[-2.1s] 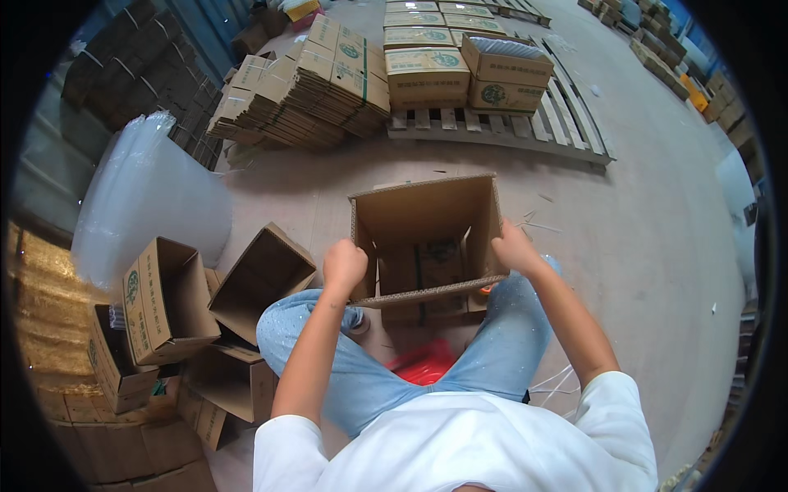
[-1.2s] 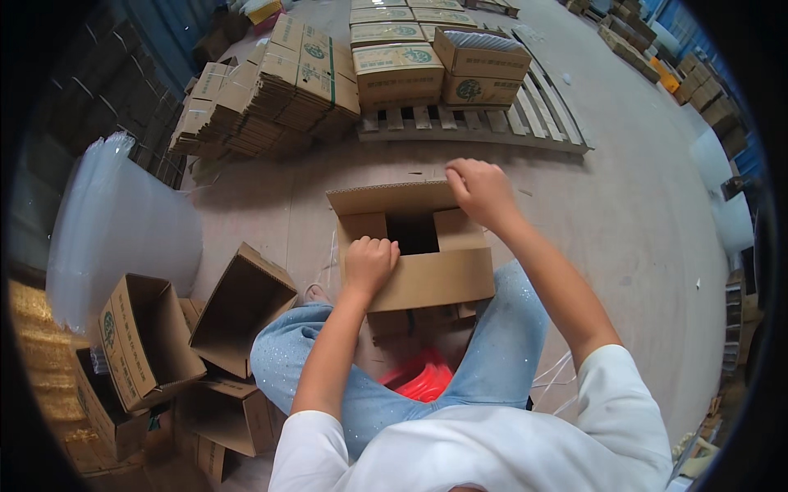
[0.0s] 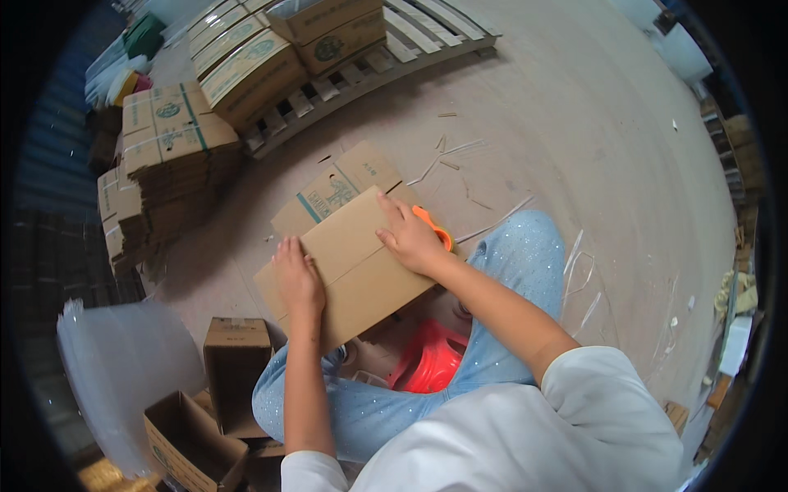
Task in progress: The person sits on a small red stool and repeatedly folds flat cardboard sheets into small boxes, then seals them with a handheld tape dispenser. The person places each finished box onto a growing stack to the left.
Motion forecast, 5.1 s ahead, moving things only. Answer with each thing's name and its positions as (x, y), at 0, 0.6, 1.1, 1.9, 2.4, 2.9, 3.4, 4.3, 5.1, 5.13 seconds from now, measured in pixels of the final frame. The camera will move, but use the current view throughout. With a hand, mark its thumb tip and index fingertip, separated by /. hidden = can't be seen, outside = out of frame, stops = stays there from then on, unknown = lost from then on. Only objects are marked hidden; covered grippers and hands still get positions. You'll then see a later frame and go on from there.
brown cardboard box with green print: (351, 264) (346, 270) (342, 279) (343, 288) (340, 292) (340, 279) (359, 262) (351, 270) (340, 283) (339, 282)
orange and blue tape dispenser: (430, 228) (427, 229) (367, 244) (344, 248) (325, 271) (325, 277) (334, 275) (457, 195) (368, 207) (386, 213)
left hand: (306, 257)/(294, 238) (300, 265)/(293, 246) (306, 257)/(298, 240) (307, 264)/(314, 259) (263, 299)/(266, 297) (276, 321)/(280, 321) (305, 298)/(329, 289) (323, 266)/(296, 244) (321, 330)/(323, 328) (319, 324)/(315, 324)
right hand: (380, 231)/(384, 192) (429, 230)/(438, 232) (364, 222)/(367, 227) (343, 247)/(307, 244) (350, 293)/(309, 286) (331, 299)/(310, 287) (338, 296)/(314, 288) (475, 197)/(459, 197) (386, 213)/(373, 205) (393, 222)/(379, 211)

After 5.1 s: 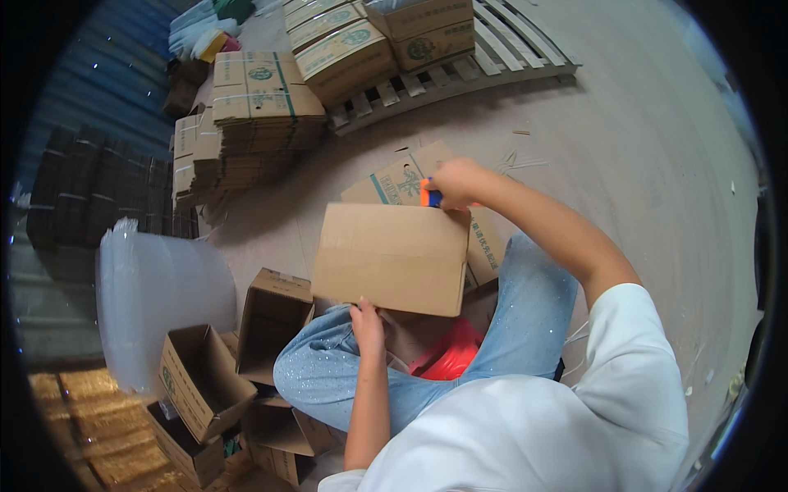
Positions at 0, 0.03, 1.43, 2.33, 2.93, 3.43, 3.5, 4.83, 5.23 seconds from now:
brown cardboard box with green print: (392, 258) (392, 256) (422, 270) (396, 207) (269, 209) (227, 290) (230, 286) (223, 269) (223, 269)
brown cardboard box with green print: (406, 180) (406, 180) (406, 180) (406, 180) (406, 180) (406, 180) (406, 180) (425, 234) (385, 235)
orange and blue tape dispenser: (432, 194) (445, 207) (445, 224) (365, 189) (438, 144) (465, 229) (468, 230) (500, 224) (486, 222)
left hand: (364, 296)/(366, 296) (364, 289)/(360, 291) (379, 280)/(381, 286) (329, 300)/(352, 280) (258, 292)/(257, 281) (233, 302)/(241, 297) (231, 301)/(242, 299) (388, 284)/(383, 285) (371, 284)/(363, 288)
right hand: (447, 201)/(437, 192) (452, 210)/(441, 199) (476, 236)/(456, 234) (426, 188)/(421, 155) (481, 133)/(488, 96) (498, 226)/(500, 191) (499, 228)/(501, 194) (498, 248)/(508, 221) (481, 240)/(483, 227)

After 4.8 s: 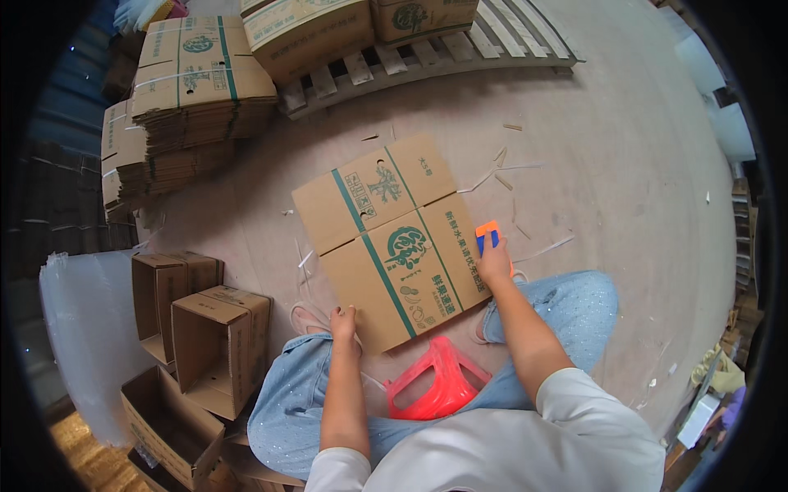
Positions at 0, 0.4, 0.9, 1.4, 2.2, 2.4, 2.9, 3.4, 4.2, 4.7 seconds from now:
brown cardboard box with green print: (394, 240) (375, 307) (361, 336) (364, 339) (373, 339) (370, 330) (367, 344) (395, 310) (385, 321) (369, 346)
orange and blue tape dispenser: (490, 241) (479, 244) (475, 311) (475, 311) (475, 311) (474, 300) (472, 277) (470, 259) (500, 210) (397, 304)
left hand: (356, 303)/(349, 301) (355, 351)/(344, 353) (361, 362)/(364, 333) (345, 384)/(336, 371) (381, 373)/(365, 362) (374, 346)/(348, 343) (337, 323)/(315, 311) (311, 293)/(297, 267) (316, 293)/(306, 268) (334, 289)/(332, 270)
right hand: (481, 260)/(493, 230) (463, 253)/(465, 238) (300, 177)/(325, 141) (398, 191)/(389, 171) (429, 310)/(428, 245) (429, 281)/(435, 256) (394, 250)/(401, 215) (461, 247)/(467, 230) (524, 194)/(511, 196) (422, 244)/(422, 245)

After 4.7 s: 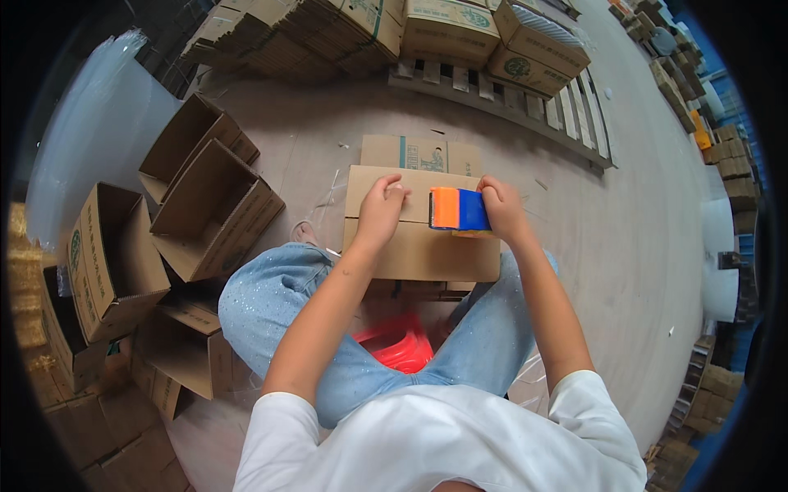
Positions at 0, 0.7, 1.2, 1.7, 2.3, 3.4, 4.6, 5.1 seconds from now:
orange and blue tape dispenser: (458, 209) (435, 212) (451, 218) (424, 221) (430, 221) (503, 220) (458, 295) (514, 254)
left hand: (400, 188)/(400, 178) (392, 201)/(400, 199) (293, 194)/(299, 195) (311, 219)/(316, 221) (337, 181)/(351, 169) (418, 207)/(415, 174) (411, 263)/(425, 268) (308, 207)/(311, 213)
right hand: (486, 186)/(480, 192) (450, 236)/(433, 193) (460, 240)/(434, 210) (443, 240)/(419, 215) (443, 249)/(418, 222) (477, 226)/(471, 216) (477, 314)/(454, 281) (522, 275)/(507, 253)

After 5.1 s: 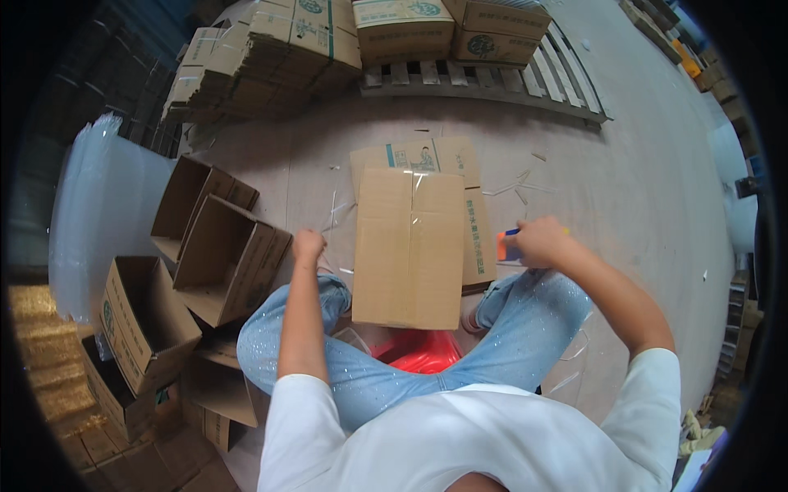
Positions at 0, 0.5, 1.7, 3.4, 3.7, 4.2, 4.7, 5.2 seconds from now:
brown cardboard box with green print: (409, 248) (417, 251) (184, 255) (195, 252) stops
brown cardboard box with green print: (419, 157) (419, 157) (419, 157) (434, 189) (420, 211) (401, 221) (416, 227) (417, 221)
orange and blue tape dispenser: (511, 245) (497, 266) (409, 163) (477, 272) stops
left hand: (316, 235)/(320, 241) (362, 224)/(382, 241) (206, 305)/(183, 287) (411, 273)/(406, 261) (385, 285)/(377, 273) (329, 257)/(322, 255) (399, 300)/(380, 272) (397, 227)/(382, 229)
right hand: (526, 263)/(508, 244) (473, 250)/(480, 247) (411, 185)/(416, 139) (451, 131)/(459, 126) (463, 153)/(464, 135) (476, 230)/(474, 195) (450, 260)/(456, 212) (460, 202)/(463, 203)

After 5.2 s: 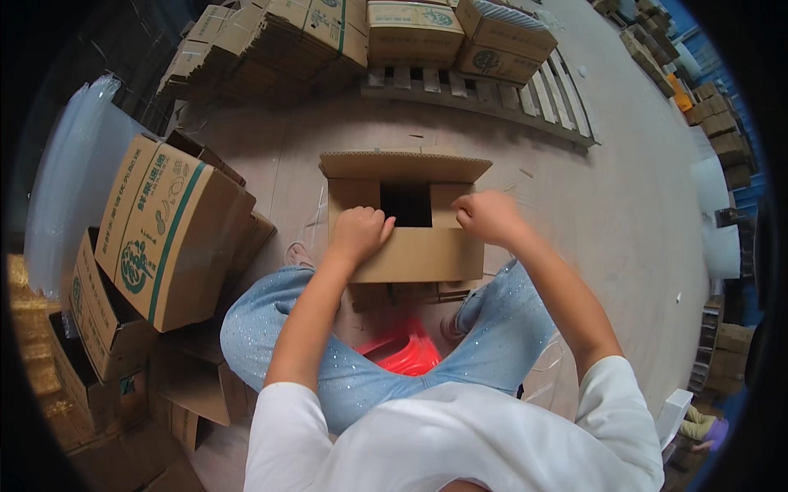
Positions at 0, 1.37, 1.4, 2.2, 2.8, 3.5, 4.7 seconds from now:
brown cardboard box with green print: (406, 221) (409, 231) (409, 230) (409, 234) (420, 235) (401, 239) (401, 237)
orange and blue tape dispenser: (475, 272) (475, 272) (475, 272) (475, 272) (475, 272) (462, 247) (428, 218)
left hand: (391, 223)/(375, 224) (341, 204)/(329, 191) (341, 203)/(331, 190) (334, 214)/(332, 201) (359, 204)/(357, 180) (334, 204)/(337, 185) (394, 209)/(405, 209)
right hand: (459, 204)/(460, 205) (413, 219)/(420, 189) (418, 219)/(427, 188) (419, 244)/(434, 208) (389, 265)/(406, 221) (445, 247)/(450, 257) (456, 197)/(458, 205)

